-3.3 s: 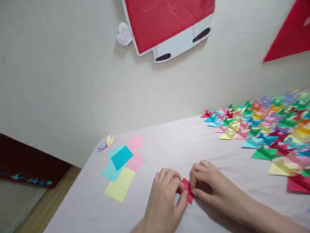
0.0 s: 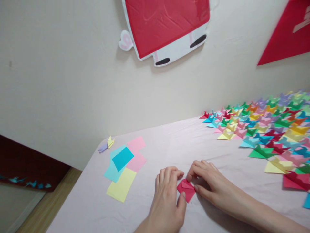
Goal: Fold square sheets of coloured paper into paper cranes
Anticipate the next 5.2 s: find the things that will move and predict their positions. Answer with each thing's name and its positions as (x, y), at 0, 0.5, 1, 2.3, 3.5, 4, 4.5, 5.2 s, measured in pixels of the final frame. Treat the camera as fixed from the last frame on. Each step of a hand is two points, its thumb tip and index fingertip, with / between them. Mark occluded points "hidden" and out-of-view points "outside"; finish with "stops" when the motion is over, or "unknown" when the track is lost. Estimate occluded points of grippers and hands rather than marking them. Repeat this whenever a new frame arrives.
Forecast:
red folded origami paper: (186, 190) (186, 191) (187, 187) (190, 189) (191, 187) (191, 187) (193, 186) (192, 191)
left hand: (180, 195)/(187, 180) (180, 196)/(186, 182) (175, 188)/(182, 187) (191, 204)/(192, 198) (193, 201)/(195, 195) (193, 202)/(195, 197) (194, 208)/(194, 199) (190, 203)/(195, 194)
right hand: (200, 186)/(190, 185) (195, 190)/(192, 191) (194, 184)/(193, 192) (194, 183)/(197, 189) (196, 184)/(194, 186) (201, 186)/(194, 184) (205, 178)/(195, 177) (200, 190)/(196, 195)

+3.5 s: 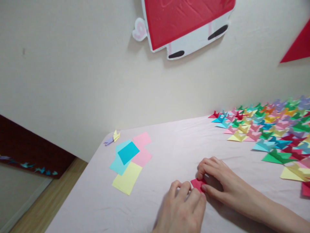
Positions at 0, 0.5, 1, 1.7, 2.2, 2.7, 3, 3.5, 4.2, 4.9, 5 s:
red folded origami paper: (198, 186) (199, 185) (200, 185) (199, 190) (198, 194) (198, 193) (197, 191) stops
left hand: (201, 200)/(203, 194) (201, 201)/(202, 196) (201, 207)/(200, 198) (197, 202)/(203, 193) (197, 202)/(199, 198) (197, 198)/(199, 203) (188, 190)/(193, 197) (189, 189)/(192, 194) (189, 191)/(193, 193) (189, 192)/(196, 192) (192, 193)/(197, 192)
right hand: (204, 183)/(202, 185) (209, 186)/(201, 183) (213, 178)/(203, 176) (207, 190)/(204, 194) (214, 196)/(203, 195) (208, 194)/(202, 196) (203, 188)/(204, 197) (203, 188)/(203, 195) (203, 190)/(201, 193) (208, 191)/(201, 193) (204, 190)/(200, 192)

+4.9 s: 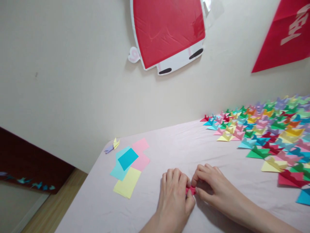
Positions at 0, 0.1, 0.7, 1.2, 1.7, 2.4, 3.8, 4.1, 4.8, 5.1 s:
red folded origami paper: (191, 191) (190, 191) (189, 191) (188, 190) (192, 168) (191, 166) (197, 171) (194, 168) (192, 173) (191, 174)
left hand: (185, 192)/(190, 191) (187, 191)/(191, 190) (182, 197)/(190, 191) (186, 196)/(192, 193) (190, 168)/(192, 170) (187, 162)/(186, 166) (191, 170)/(193, 172) (188, 167)/(189, 168) (184, 174)/(192, 172) (184, 178)/(193, 174)
right hand: (201, 188)/(195, 190) (198, 188)/(194, 190) (202, 188)/(193, 189) (196, 188)/(192, 190) (194, 167)/(198, 174) (194, 166)/(199, 174) (196, 167)/(199, 172) (198, 165)/(200, 169) (202, 173)/(195, 172) (198, 172)/(197, 178)

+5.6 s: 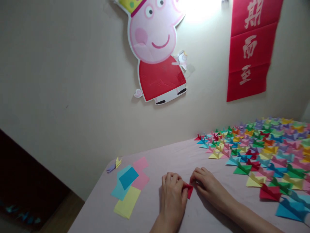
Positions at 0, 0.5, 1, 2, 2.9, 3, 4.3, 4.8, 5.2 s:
red folded origami paper: (188, 190) (188, 190) (189, 189) (185, 190) (185, 190) (185, 191) (187, 183) (186, 182) (184, 183)
left hand: (183, 187)/(187, 189) (187, 185)/(186, 188) (186, 186)/(186, 188) (182, 179)/(184, 184) (183, 180)/(183, 183) (183, 179)/(183, 183) (189, 185)/(185, 172) (186, 181)/(184, 173) unknown
right hand: (196, 184)/(192, 187) (190, 183)/(191, 186) (190, 182)/(190, 188) (189, 185)/(188, 186) (186, 182)/(188, 186) (186, 182)/(188, 187) (188, 178)/(185, 184) (186, 177)/(184, 180) (187, 174)/(191, 182)

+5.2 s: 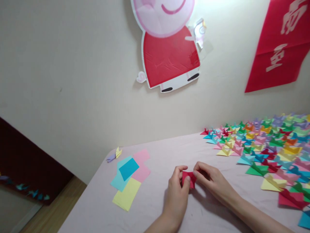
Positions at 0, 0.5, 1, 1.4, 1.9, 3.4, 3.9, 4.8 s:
red folded origami paper: (189, 179) (188, 185) (185, 183) (190, 184) (190, 185) (189, 187) (189, 187) (194, 190)
right hand: (193, 170)/(197, 179) (193, 175)/(194, 182) (192, 174)/(191, 171) (198, 172)/(191, 168) (194, 173)/(190, 175) (195, 191)/(192, 196) (197, 190)/(195, 196) (195, 184)/(196, 190)

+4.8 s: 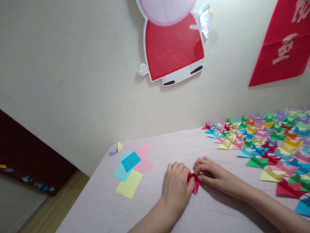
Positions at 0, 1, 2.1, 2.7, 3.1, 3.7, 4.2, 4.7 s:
red folded origami paper: (194, 181) (192, 180) (193, 182) (191, 182) (190, 182) (189, 168) (189, 168) (193, 173)
left hand: (191, 177)/(190, 180) (189, 176)/(189, 179) (191, 176)/(190, 179) (188, 171)/(190, 177) (189, 171)/(190, 177) (191, 169)/(183, 160) (198, 173)/(197, 169) (202, 178)/(205, 178)
right hand: (196, 176)/(197, 181) (195, 175)/(198, 180) (193, 175)/(197, 179) (194, 177)/(194, 178) (191, 176)/(194, 178) (194, 164)/(195, 171) (195, 167)/(195, 172) (194, 172)/(192, 175)

